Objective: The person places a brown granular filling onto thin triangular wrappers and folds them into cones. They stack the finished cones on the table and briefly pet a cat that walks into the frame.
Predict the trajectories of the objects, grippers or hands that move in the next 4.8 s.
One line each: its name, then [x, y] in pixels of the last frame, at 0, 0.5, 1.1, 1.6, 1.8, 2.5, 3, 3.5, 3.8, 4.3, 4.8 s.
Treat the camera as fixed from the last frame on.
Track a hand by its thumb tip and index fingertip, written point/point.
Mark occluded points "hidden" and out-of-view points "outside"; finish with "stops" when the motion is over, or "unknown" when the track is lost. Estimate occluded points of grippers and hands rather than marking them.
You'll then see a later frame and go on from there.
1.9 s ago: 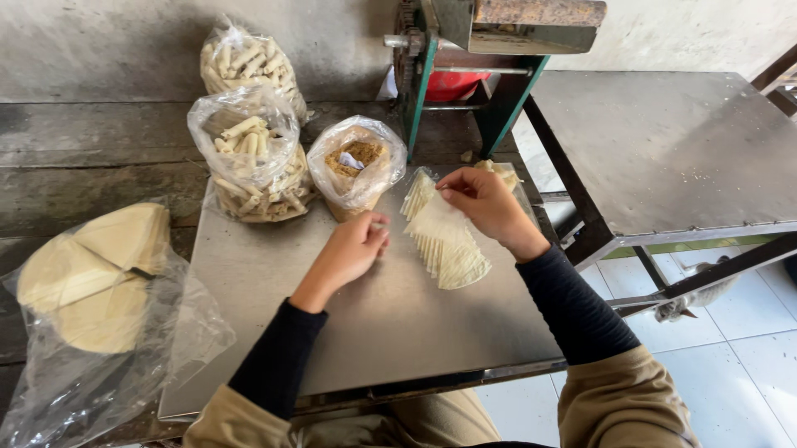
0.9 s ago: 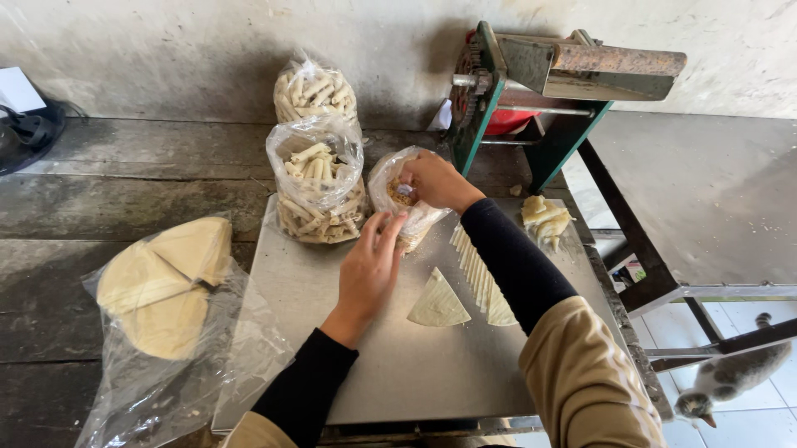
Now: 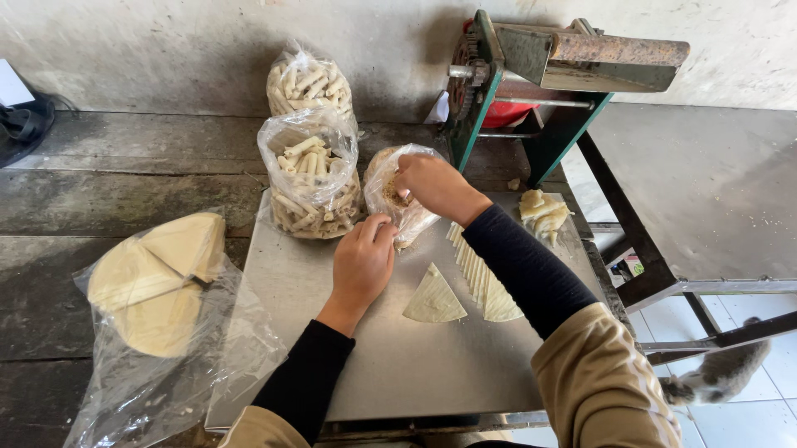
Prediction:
small white scoop: [403, 194] [410, 190] [417, 186] [410, 190] [410, 187] [445, 275] [432, 305] hidden hidden hidden [411, 182]
left hand: [390, 239]/[392, 232] [397, 240]/[395, 224] [416, 311]/[397, 299] [419, 311]/[407, 304] [420, 309]/[412, 293] [419, 316]/[414, 287] [417, 315]/[415, 287] [419, 317]/[415, 288] [420, 317]/[415, 288] [419, 317]/[415, 287] [421, 303]/[423, 286]
right hand: [407, 187]/[402, 194] [412, 180]/[409, 185] [417, 176]/[412, 180] [412, 184]/[403, 183] [410, 181]/[402, 178] [456, 273]/[448, 267] [459, 302]/[437, 298] [453, 315]/[443, 302] [455, 317]/[444, 302] [469, 304]/[460, 297] [442, 209]/[442, 191]

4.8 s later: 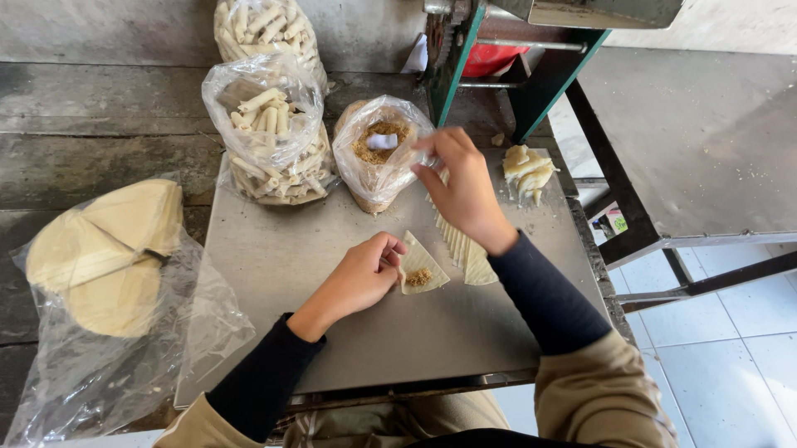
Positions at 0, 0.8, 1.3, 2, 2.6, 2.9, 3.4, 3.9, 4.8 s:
thin triangular pastry wrapper: [420, 268] [425, 266] [424, 267] [417, 262] [415, 259] [415, 257] [413, 256] [416, 266] [407, 251]
left hand: [399, 269]/[401, 252] [414, 277]/[405, 256] [415, 276]/[406, 257] [411, 276]/[406, 257] [413, 293]/[409, 282] [415, 289]/[405, 276] [416, 285]/[403, 274] [410, 271]/[403, 265] [414, 268]/[396, 266]
right hand: [418, 169]/[417, 149] [444, 277]/[453, 269] [443, 273]/[453, 269] [429, 284]/[420, 273] [432, 292]/[421, 280] [426, 284]/[420, 277] [426, 277]/[422, 273] [420, 267]/[419, 254] [413, 268]/[423, 258]

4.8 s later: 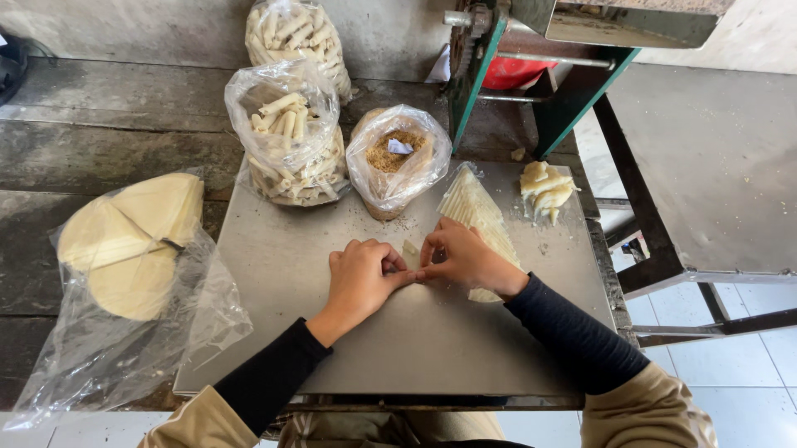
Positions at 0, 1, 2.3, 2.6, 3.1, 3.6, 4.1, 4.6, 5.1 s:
thin triangular pastry wrapper: [412, 261] [416, 268] [409, 254] [413, 267] [409, 255] [404, 219] [279, 77] hidden hidden
left hand: [417, 279]/[399, 275] [410, 280]/[404, 273] [407, 258]/[402, 256] [408, 267]/[405, 267] [403, 252]/[403, 251] [406, 218]/[393, 215] [283, 72]/[271, 66] [464, 306]/[465, 295] [471, 282]/[471, 274]
right hand: [417, 278]/[429, 269] [428, 284]/[428, 268] [422, 258]/[414, 248] [421, 264]/[419, 261] [415, 247]/[415, 240] [452, 223]/[452, 215] [480, 211]/[482, 204] [494, 310]/[492, 292] [492, 278]/[494, 272]

